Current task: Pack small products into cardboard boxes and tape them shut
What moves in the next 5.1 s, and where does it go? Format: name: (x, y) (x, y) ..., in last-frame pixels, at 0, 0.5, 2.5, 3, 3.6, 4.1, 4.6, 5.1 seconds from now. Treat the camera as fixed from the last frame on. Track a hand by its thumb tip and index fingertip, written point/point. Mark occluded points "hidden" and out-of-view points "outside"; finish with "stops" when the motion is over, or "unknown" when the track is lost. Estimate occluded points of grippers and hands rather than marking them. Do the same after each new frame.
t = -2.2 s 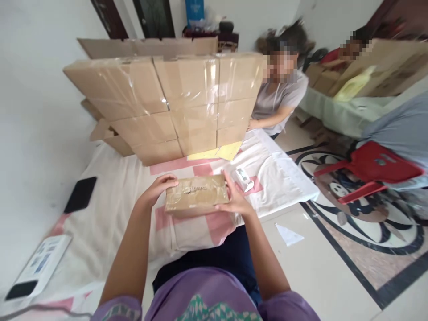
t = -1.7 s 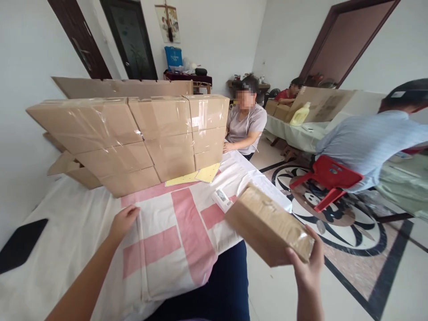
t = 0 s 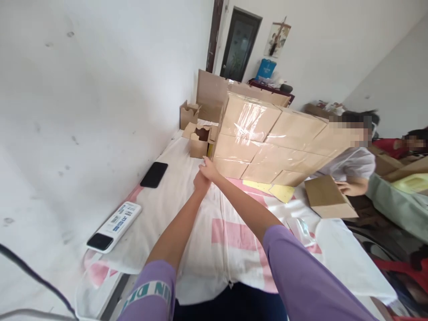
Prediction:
small cardboard box with printed flap: (199, 142) (200, 135) (172, 167) (250, 208) (261, 223) (256, 224) (265, 225) (265, 227)
yellow snack carton: (211, 151) (210, 147) (207, 175) (253, 236) (297, 201) (259, 221) (265, 225) hidden
left hand: (211, 171)/(206, 169) (205, 145)/(190, 140) (180, 186)/(158, 176) (243, 233)/(224, 203) (246, 245)/(231, 205) (245, 248)/(227, 206) (251, 228)/(227, 192) (243, 213)/(246, 208)
right hand: (198, 162)/(202, 153) (197, 145)/(206, 144) (212, 190)/(206, 172) (267, 236)/(263, 228) (320, 223)/(310, 203) (271, 223)/(265, 214) (297, 248)/(294, 222) (293, 227)/(288, 219)

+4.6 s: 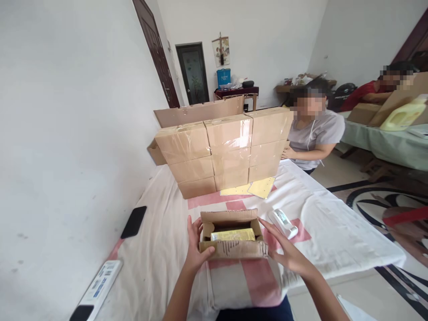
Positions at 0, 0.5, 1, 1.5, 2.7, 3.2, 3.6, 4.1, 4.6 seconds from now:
small cardboard box with printed flap: (231, 236) (230, 238) (229, 237) (227, 233) (223, 233) stops
left hand: (211, 247)/(189, 217) (206, 232)/(210, 226) (207, 239)/(213, 228) (211, 254)/(215, 238) (291, 233)/(284, 211) (293, 234)/(284, 211) stops
right hand: (265, 249)/(260, 221) (251, 229)/(247, 222) (253, 232)/(246, 224) (254, 237)/(252, 217) (292, 221)/(292, 230) unknown

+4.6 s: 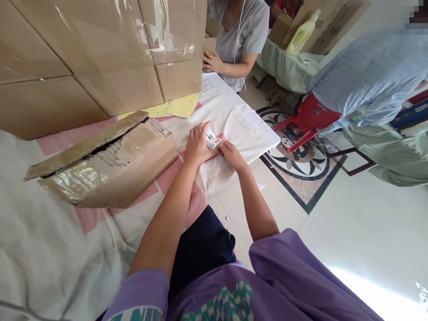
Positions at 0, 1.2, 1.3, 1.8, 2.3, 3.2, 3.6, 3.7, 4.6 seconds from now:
small cardboard box with printed flap: (107, 162) (107, 162) (107, 162) (107, 162) (107, 162) (116, 173) (121, 168) (121, 167) (124, 165)
left hand: (217, 149)/(209, 123) (217, 140)/(204, 118) (214, 136)/(204, 118) (203, 134)/(199, 122) (201, 170)/(200, 176) outside (61, 161)/(57, 170) (54, 164)/(50, 172) (51, 183)/(48, 178)
right hand: (218, 142)/(222, 152) (217, 142)/(221, 153) (217, 142)/(222, 153) (217, 148)/(221, 154) (199, 177)/(201, 180) (150, 167)/(145, 134) (150, 167)/(145, 141) (150, 167)/(146, 142) (150, 169)/(146, 155)

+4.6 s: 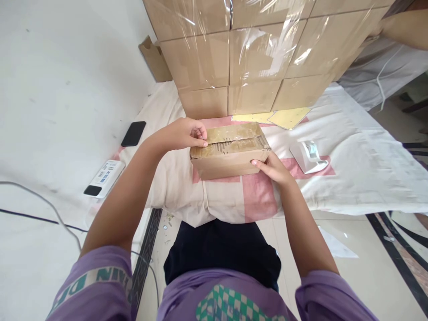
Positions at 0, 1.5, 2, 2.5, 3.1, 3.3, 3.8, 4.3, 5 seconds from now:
small cardboard box with printed flap: (230, 151) (234, 175) (394, 160) (366, 125) (342, 95) stops
long cardboard box with torn flaps: hidden hidden hidden hidden (155, 68) (155, 68) (167, 71) (132, 84) (195, 123)
blue snack bag: hidden hidden hidden hidden (170, 77) (170, 77) (183, 80) (152, 101) (200, 164)
left hand: (205, 145)/(203, 142) (214, 134)/(218, 128) (236, 149)/(236, 150) (236, 145)/(235, 148) (181, 119)/(185, 122) (165, 107)/(157, 105) (164, 84)/(168, 86) (112, 98)/(124, 105) (167, 128)/(174, 130)
right hand: (251, 161)/(248, 149) (276, 197)/(298, 146) (398, 173)/outside unknown

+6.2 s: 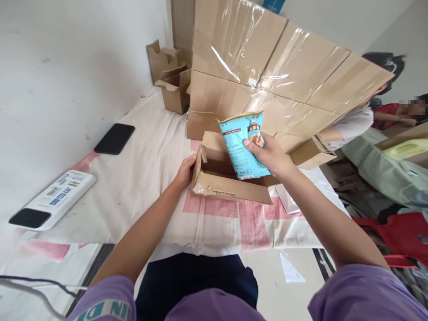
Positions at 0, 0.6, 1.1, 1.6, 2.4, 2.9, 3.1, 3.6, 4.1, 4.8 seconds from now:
long cardboard box with torn flaps: (232, 174) (231, 178) (235, 178) (228, 188) (228, 191) (227, 193) (227, 190) (225, 186) (224, 185) (221, 184)
blue snack bag: (245, 145) (235, 157) (223, 173) (237, 187) (237, 187) (237, 187) (237, 187) hidden hidden hidden
left hand: (198, 156)/(199, 163) (201, 155)/(202, 163) (204, 161)/(208, 164) (207, 164)/(210, 168) (209, 164)/(205, 159) (208, 166)/(205, 164) (207, 166)/(206, 163) (208, 172)/(207, 163) (205, 171)/(205, 175) (208, 178)/(209, 182)
right hand: (242, 141)/(242, 141) (231, 156)/(231, 153) (228, 183)/(225, 180) (309, 183)/(296, 173) (280, 184)/(263, 175) (275, 196)/(265, 175) (271, 199)/(268, 177) (265, 189)/(265, 178) (265, 184)/(265, 177) (328, 215)/(317, 212)

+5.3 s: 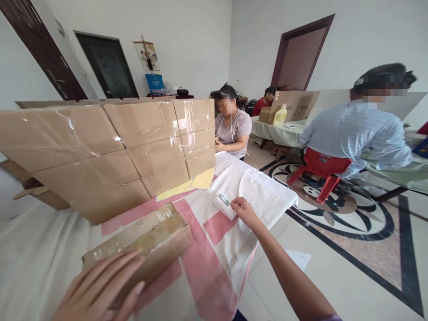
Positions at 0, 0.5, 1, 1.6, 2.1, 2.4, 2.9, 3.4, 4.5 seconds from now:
left hand: (141, 295)/(146, 265) (236, 214)/(229, 192) (233, 212)/(224, 191) stops
right hand: (232, 204)/(231, 206) (228, 201)/(233, 208) (228, 198)/(230, 206) (232, 207)/(239, 213) (232, 211)/(238, 217) (231, 211)/(237, 217) (231, 202)/(236, 204) (229, 204)/(234, 208) (232, 209)/(235, 214)

